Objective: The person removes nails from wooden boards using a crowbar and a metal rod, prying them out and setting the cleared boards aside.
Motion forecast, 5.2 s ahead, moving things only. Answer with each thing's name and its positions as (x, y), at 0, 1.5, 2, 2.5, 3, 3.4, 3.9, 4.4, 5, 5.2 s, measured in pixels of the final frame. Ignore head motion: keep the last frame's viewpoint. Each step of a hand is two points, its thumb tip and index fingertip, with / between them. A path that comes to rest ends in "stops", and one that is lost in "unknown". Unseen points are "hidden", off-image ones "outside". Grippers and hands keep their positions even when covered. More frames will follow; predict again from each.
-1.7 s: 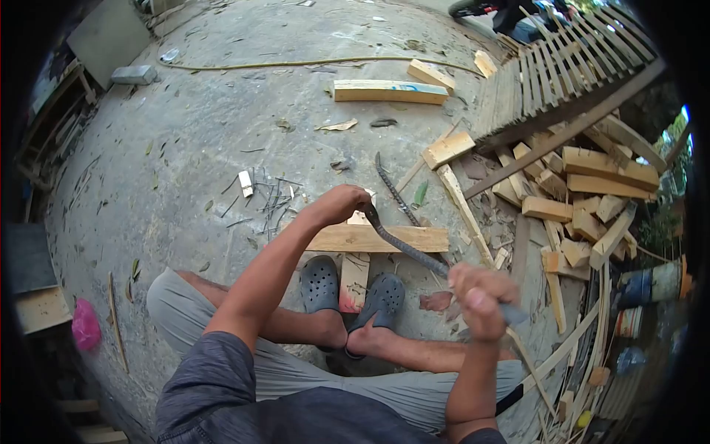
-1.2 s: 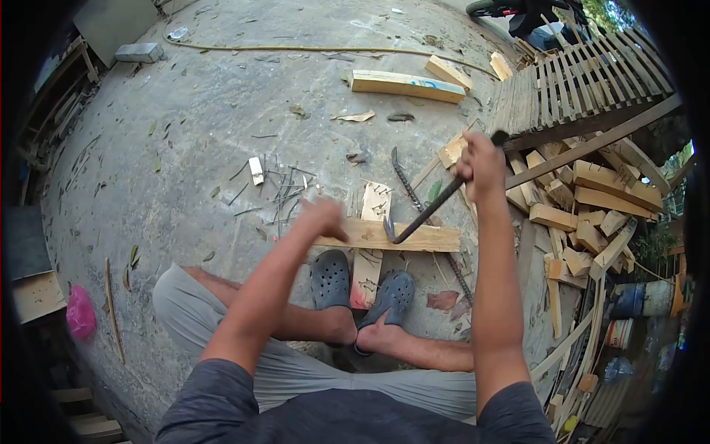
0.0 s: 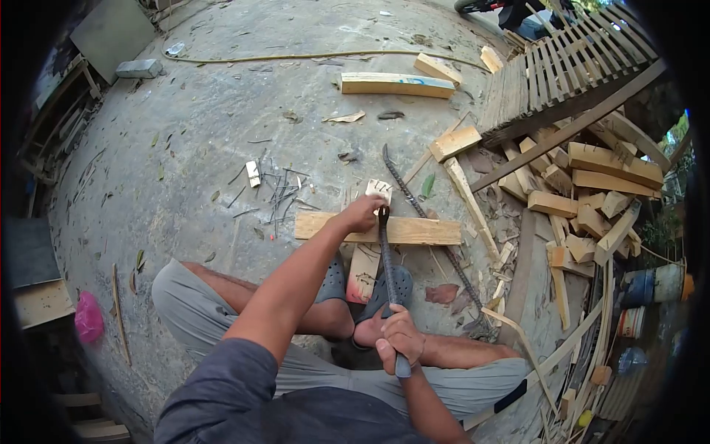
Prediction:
dark metal crowbar with hooked claw: (389, 275) (399, 229) (424, 228) (409, 153) (403, 148) (413, 147) (428, 185) (406, 267) (442, 192) (437, 166)
thick wooden block with blue marking: (378, 229) (369, 219) (384, 224) (363, 208) (369, 211) (374, 215) (384, 223) (387, 224) (385, 219) (388, 201)
left hand: (376, 218)/(388, 210) (358, 240)/(361, 206) (341, 164)/(335, 150) (361, 221)/(360, 203) (361, 219)/(361, 203) (364, 220)/(362, 207) (374, 222)/(375, 208) (382, 208)/(387, 208) (358, 232)/(361, 192) (365, 220)/(361, 182)
right hand: (381, 339)/(386, 344) (434, 236)/(430, 254) (472, 212)/(469, 234) (429, 82)/(428, 91) (419, 80)/(415, 88) (429, 79)/(426, 88) (467, 140)/(454, 160) (408, 328)/(413, 334) (482, 142)/(484, 168) (467, 101)/(473, 118)

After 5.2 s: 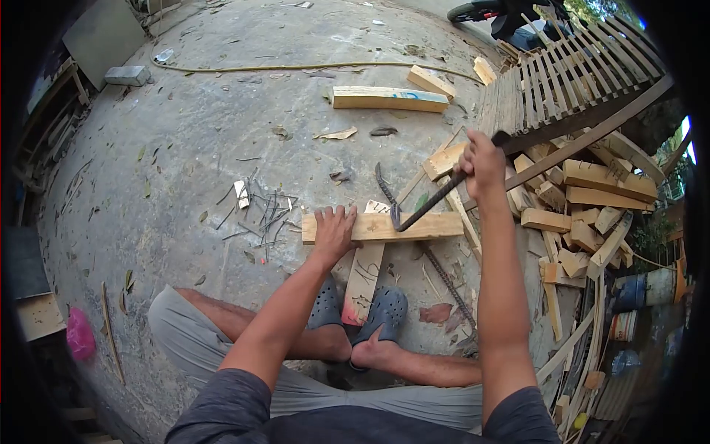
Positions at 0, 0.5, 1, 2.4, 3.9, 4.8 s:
dark metal crowbar with hooked claw: (437, 198) (425, 161) (432, 213) (417, 218) (421, 185) (463, 287)
thick wooden block with blue marking: (383, 226) (380, 232) (378, 232) (380, 232) (382, 227) (402, 226)
left hand: (359, 245)/(354, 206) (351, 249)/(352, 215) (354, 250)/(351, 220) (364, 240)/(362, 221) (361, 230)/(362, 214) (408, 181)/(408, 182)
right hand: (470, 129)/(476, 147) (433, 91)/(435, 100) (473, 191)/(456, 210) (456, 204)/(453, 218) (456, 128)/(458, 146) (476, 298)/(477, 311)

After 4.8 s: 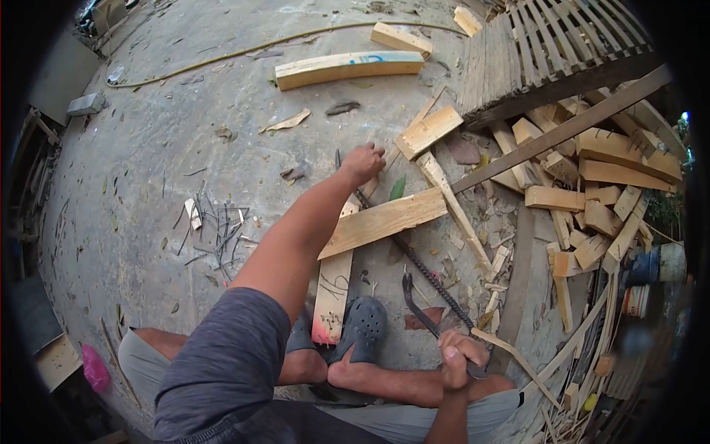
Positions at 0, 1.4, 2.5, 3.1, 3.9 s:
dark metal crowbar with hooked claw: (435, 330) (452, 360) (449, 366) (446, 358) (400, 428)
thick wooden block with blue marking: (375, 223) (375, 223) (375, 223) (295, 189) (322, 273)
flat wooden board with red-painted end: (335, 272) (333, 279) (331, 279) (329, 298) (329, 298)
left hand: (377, 167)/(377, 168) (330, 305)/(348, 306) (353, 261)/(317, 244) (272, 234)/(252, 217) (307, 283)/(292, 265)
right hand: (450, 349)/(454, 358) (475, 347)/(465, 362) (461, 356)/(455, 367) (476, 356)/(465, 366) outside/(472, 423)

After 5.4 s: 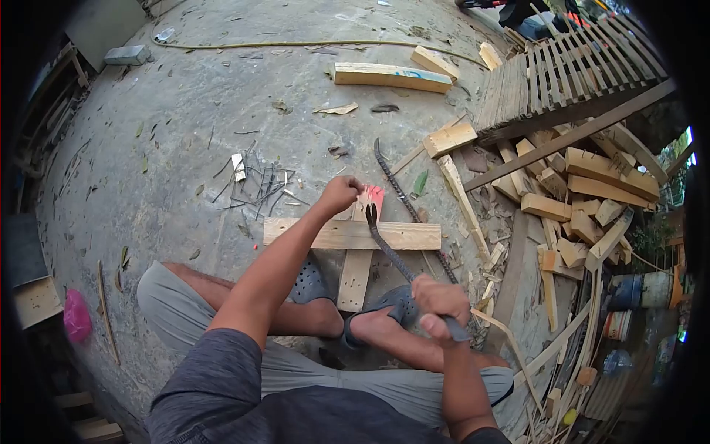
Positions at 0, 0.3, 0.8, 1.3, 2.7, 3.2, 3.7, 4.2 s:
dark metal crowbar with hooked claw: (402, 266) (415, 210) (401, 198) (363, 281) (416, 268) (397, 187) (398, 205) (412, 208)
left hand: (356, 192)/(359, 191) (348, 211)/(343, 213) (350, 212)/(346, 213) (355, 219)/(366, 213) (339, 280)/(335, 281) (325, 270)/(319, 270) (341, 169)/(343, 168) (322, 211)/(316, 188)
right hand: (425, 319)/(432, 319) (458, 146)/(464, 178) (443, 145)/(440, 173) (337, 359)/(353, 363) (452, 254)/(457, 274) (410, 115)/(420, 136) (435, 164)/(442, 191) (449, 165)/(455, 189)

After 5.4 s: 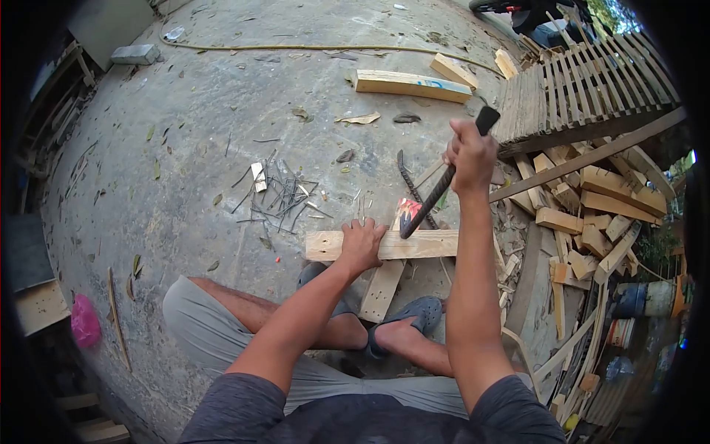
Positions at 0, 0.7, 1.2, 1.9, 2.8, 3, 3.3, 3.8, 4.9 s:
dark metal crowbar with hooked claw: (437, 192) (421, 296) (477, 239) (467, 184) (467, 238) (439, 258) (467, 250) (456, 183) (401, 232)
thick wooden block with blue marking: (388, 244) (393, 242) (396, 242) (396, 217) (398, 220) (398, 219) (398, 219) (394, 217) (390, 216)
left hand: (377, 262)/(378, 233) (385, 222)/(394, 222) (389, 262)/(394, 227) (388, 233)/(399, 201) (393, 228)/(398, 199) (415, 206)/(430, 203) (409, 198)/(414, 198) (390, 203)/(389, 202) (404, 197)/(415, 190)
right hand: (458, 119)/(462, 140) (397, 353)/(411, 358) (529, 212)/(527, 231) (491, 117)/(492, 128) (477, 247)/(472, 253) (410, 317)/(422, 322) (488, 295)/(489, 300) (488, 118)/(490, 131) (371, 303)/(388, 312)

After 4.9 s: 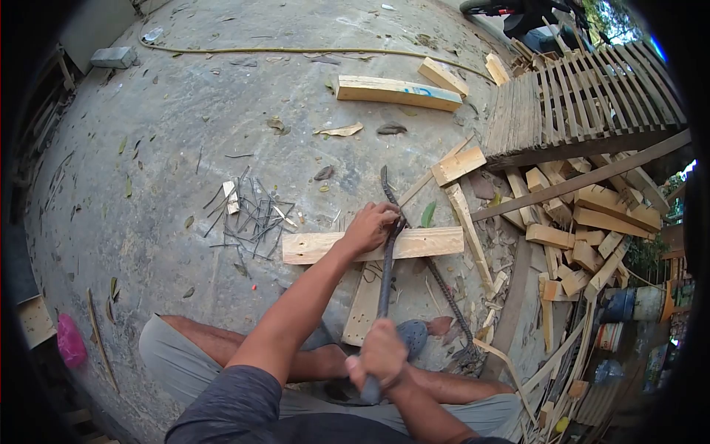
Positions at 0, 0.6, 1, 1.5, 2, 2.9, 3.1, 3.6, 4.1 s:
dark metal crowbar with hooked claw: (385, 291) (423, 272) (421, 173) (416, 235) (375, 294) (459, 320) (465, 313) (474, 315) (474, 315)
thick wooden block with blue marking: (373, 244) (372, 244) (371, 244) (370, 244) (375, 244) (375, 244) (379, 244) (386, 270) (364, 233)
left hand: (387, 223)/(401, 216) (361, 226)/(365, 222) (354, 221)/(352, 219) (356, 219)/(355, 213) (370, 216)/(379, 217) (312, 242)/(303, 220) (346, 270)/(337, 242) (382, 304)/(372, 297) (361, 296)/(338, 278)
right hand: (352, 357)/(370, 366) (472, 248)/(475, 272) (434, 92)/(431, 102) (466, 207)/(458, 232) (345, 376)/(362, 381) (438, 361)/(437, 358) (451, 351)/(447, 349) outside (517, 377)/(538, 349)

